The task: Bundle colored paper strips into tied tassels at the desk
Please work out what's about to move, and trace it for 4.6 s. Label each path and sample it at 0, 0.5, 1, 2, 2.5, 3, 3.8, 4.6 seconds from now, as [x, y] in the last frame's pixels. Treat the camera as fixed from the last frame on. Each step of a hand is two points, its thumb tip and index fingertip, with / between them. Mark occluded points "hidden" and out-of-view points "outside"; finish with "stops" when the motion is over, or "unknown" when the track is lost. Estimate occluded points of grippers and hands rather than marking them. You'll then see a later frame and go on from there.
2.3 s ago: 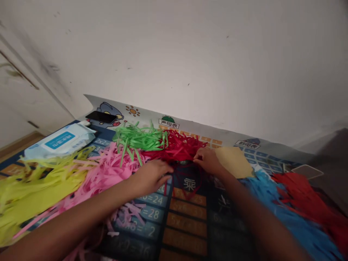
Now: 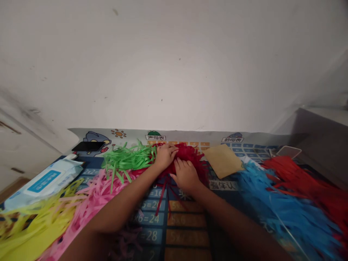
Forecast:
red fringed paper sheet: [177, 154] [136, 104] [169, 220] [180, 241] [192, 241] [187, 242] [186, 229] [192, 226]
left hand: [176, 151]/[177, 150] [124, 94]/[127, 94] outside/[177, 244] [136, 220]/[146, 211] [181, 257]/[186, 242] [172, 250]/[177, 247] [169, 223]/[165, 230] [176, 238]/[179, 234]
right hand: [171, 175]/[175, 165] [170, 171]/[175, 166] [166, 237]/[152, 239] [210, 255]/[197, 247] [223, 251]/[213, 231] [204, 250]/[193, 247] [200, 223]/[203, 230] [229, 217]/[226, 205]

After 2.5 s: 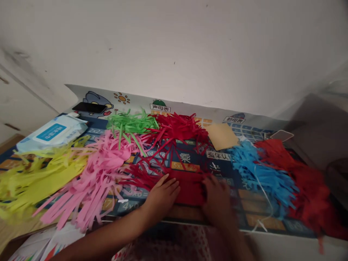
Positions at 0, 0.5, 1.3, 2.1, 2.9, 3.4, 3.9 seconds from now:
red fringed paper sheet: [188, 188] [184, 188] [183, 181] [189, 178] [181, 177] [181, 175] [183, 174]
left hand: [178, 196]/[183, 189] [172, 192]/[175, 190] [170, 175]/[166, 180] [176, 185]/[178, 182] [171, 178]/[174, 178] [172, 171]/[166, 176] [177, 178]/[177, 176]
right hand: [211, 195]/[205, 183] [197, 193]/[189, 191] [195, 178]/[196, 183] [222, 173]/[221, 166] [191, 179]/[188, 180] [191, 172]/[194, 176] [194, 175]/[190, 177]

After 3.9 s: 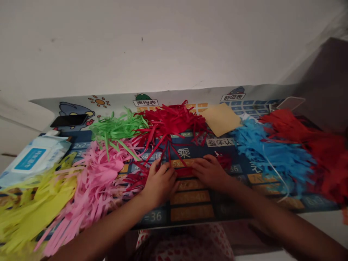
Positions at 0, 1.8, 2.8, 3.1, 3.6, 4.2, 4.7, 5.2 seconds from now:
red fringed paper sheet: [184, 173] [180, 172] [183, 172] [201, 231] [179, 238] [171, 216] [172, 211] [165, 223]
right hand: [196, 172]/[193, 173] [185, 175]/[185, 175] [188, 176]/[189, 179] [187, 215]/[189, 220] [185, 206]/[187, 202] [215, 144]/[212, 144] [194, 176]/[193, 177] [187, 182]/[186, 184]

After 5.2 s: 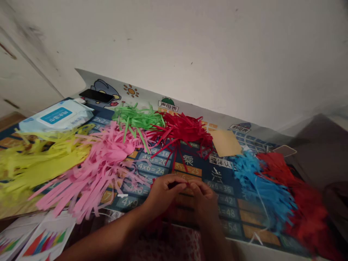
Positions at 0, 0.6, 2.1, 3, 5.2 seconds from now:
red fringed paper sheet: [165, 210] [170, 204] [165, 220] [173, 197] [179, 225]
white string: [262, 204] [262, 204] [262, 204] [262, 204] [266, 198]
left hand: [185, 185]/[188, 185] [184, 185]/[186, 187] [186, 194]/[188, 190] [191, 193]/[192, 195] [201, 198]/[199, 199]
right hand: [192, 182]/[188, 184] [190, 186]/[187, 187] [188, 193]/[189, 195] [195, 195]/[196, 198] [294, 197]/[288, 196]

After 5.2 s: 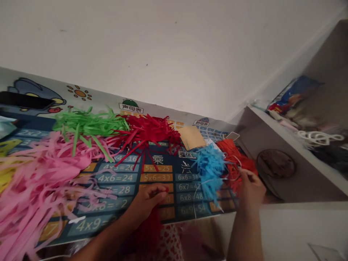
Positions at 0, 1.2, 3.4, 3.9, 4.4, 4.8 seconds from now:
red fringed paper sheet: [148, 228] outside hidden hidden hidden hidden
white string: [220, 176] [144, 222] [146, 185] hidden hidden hidden
pile of blue paper strips: [210, 170] [210, 170] [226, 167] hidden hidden hidden
left hand: [168, 193]/[167, 196] [137, 226]/[139, 229] [151, 194]/[162, 206] [156, 214]/[159, 210] [63, 184]/[64, 190] [59, 182]/[53, 187]
right hand: [236, 170]/[234, 170] [158, 192]/[156, 193] [210, 171]/[210, 168] unknown

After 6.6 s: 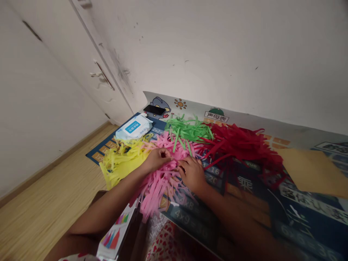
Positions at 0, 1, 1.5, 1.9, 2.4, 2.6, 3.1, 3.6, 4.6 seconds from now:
pink fringed paper sheet: [172, 156] [184, 65] [229, 181] [241, 201] [236, 201] [230, 192] [232, 190] [231, 189] [238, 187]
left hand: [173, 157]/[169, 159] [177, 54]/[175, 58] [209, 191]/[224, 184] [227, 212]/[236, 199] [220, 200]/[224, 185] [208, 191]/[211, 177] [222, 183]/[216, 185] [222, 179]/[215, 181] [227, 190]/[224, 188]
right hand: [179, 167]/[178, 163] [167, 179]/[169, 172] unknown

